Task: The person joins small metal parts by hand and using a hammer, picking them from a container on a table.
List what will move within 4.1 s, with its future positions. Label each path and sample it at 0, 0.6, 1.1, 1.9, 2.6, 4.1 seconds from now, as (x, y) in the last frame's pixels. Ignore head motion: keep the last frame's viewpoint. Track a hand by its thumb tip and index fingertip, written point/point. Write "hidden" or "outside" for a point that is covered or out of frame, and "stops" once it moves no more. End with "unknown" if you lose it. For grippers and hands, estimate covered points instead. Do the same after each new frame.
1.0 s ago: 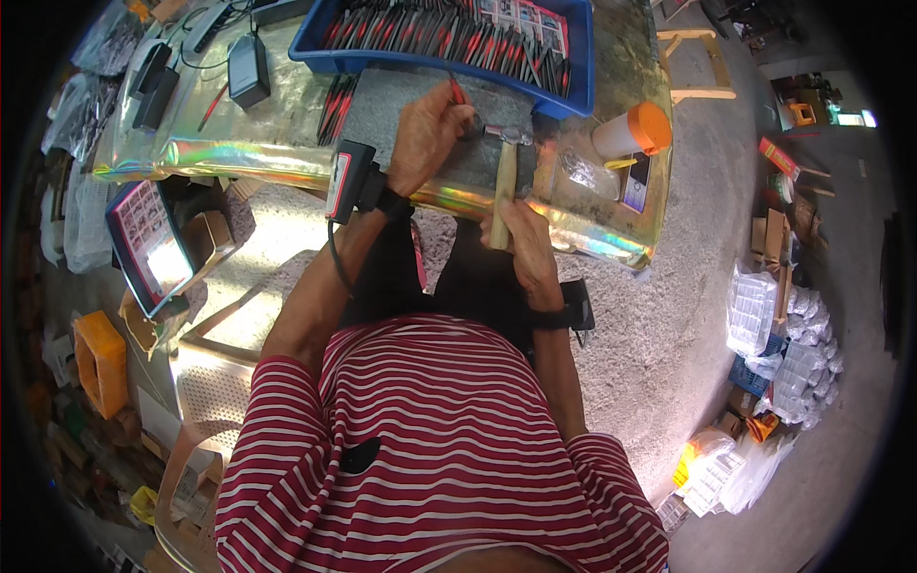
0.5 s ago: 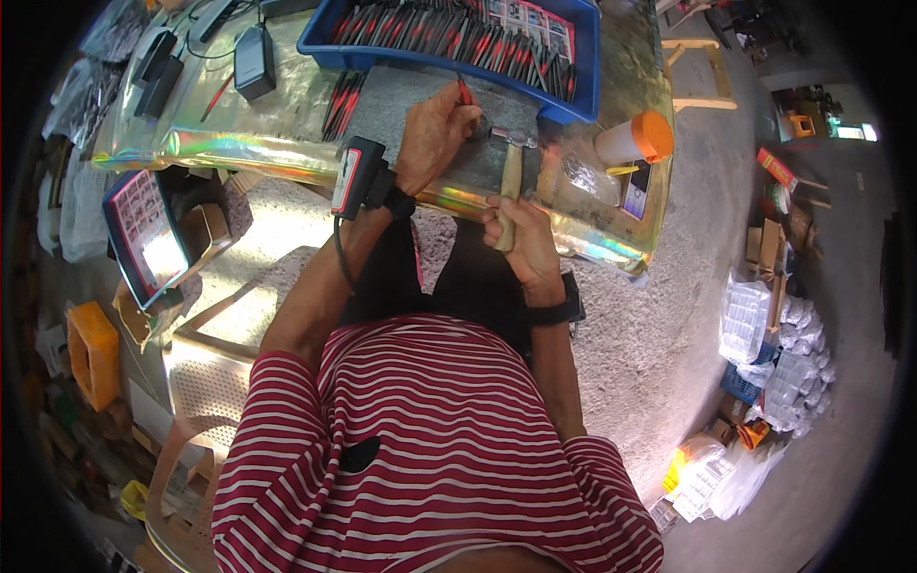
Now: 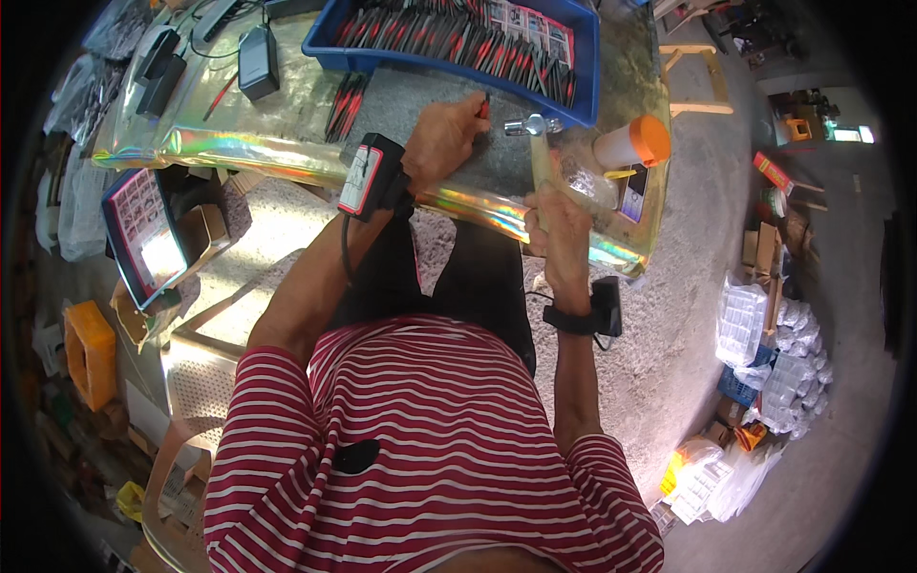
wooden-handled ball-peen hammer: (540, 162) (562, 140) (561, 137) (562, 156) (515, 184) (514, 188)
red and black metal tweezers: (483, 109) (493, 117) (494, 115) (496, 117) (488, 67) hidden
left hand: (480, 119)/(481, 116) (479, 131)/(494, 115) (487, 135)/(492, 120) (489, 127)/(489, 116) (511, 76)/(508, 84) (480, 58)/(481, 46)
right hand: (547, 184)/(527, 205) (573, 182)/(581, 181) (568, 180)/(582, 171) (559, 180)/(554, 200) (513, 204)/(495, 220) (563, 183)/(564, 180)

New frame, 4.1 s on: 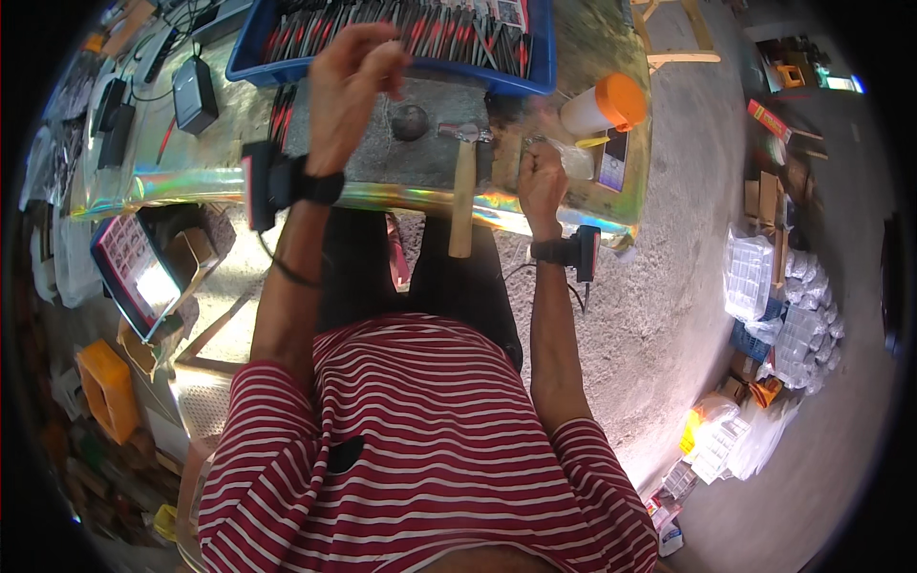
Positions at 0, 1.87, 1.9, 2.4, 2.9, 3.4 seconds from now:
red and black metal tweezers: hidden (245, 124) (242, 123) (383, 135) (411, 141) (407, 144)
left hand: (394, 46)/(397, 30) (256, 128)/(261, 120) (252, 127)/(260, 120) (395, 140)/(410, 137) (418, 145)/(436, 141) (417, 149)/(431, 147)
right hand: (532, 155)/(532, 153) (540, 154)/(539, 150) (540, 154)/(539, 149) (517, 159)/(512, 144) (473, 181)/(470, 159) (470, 184)/(463, 162)

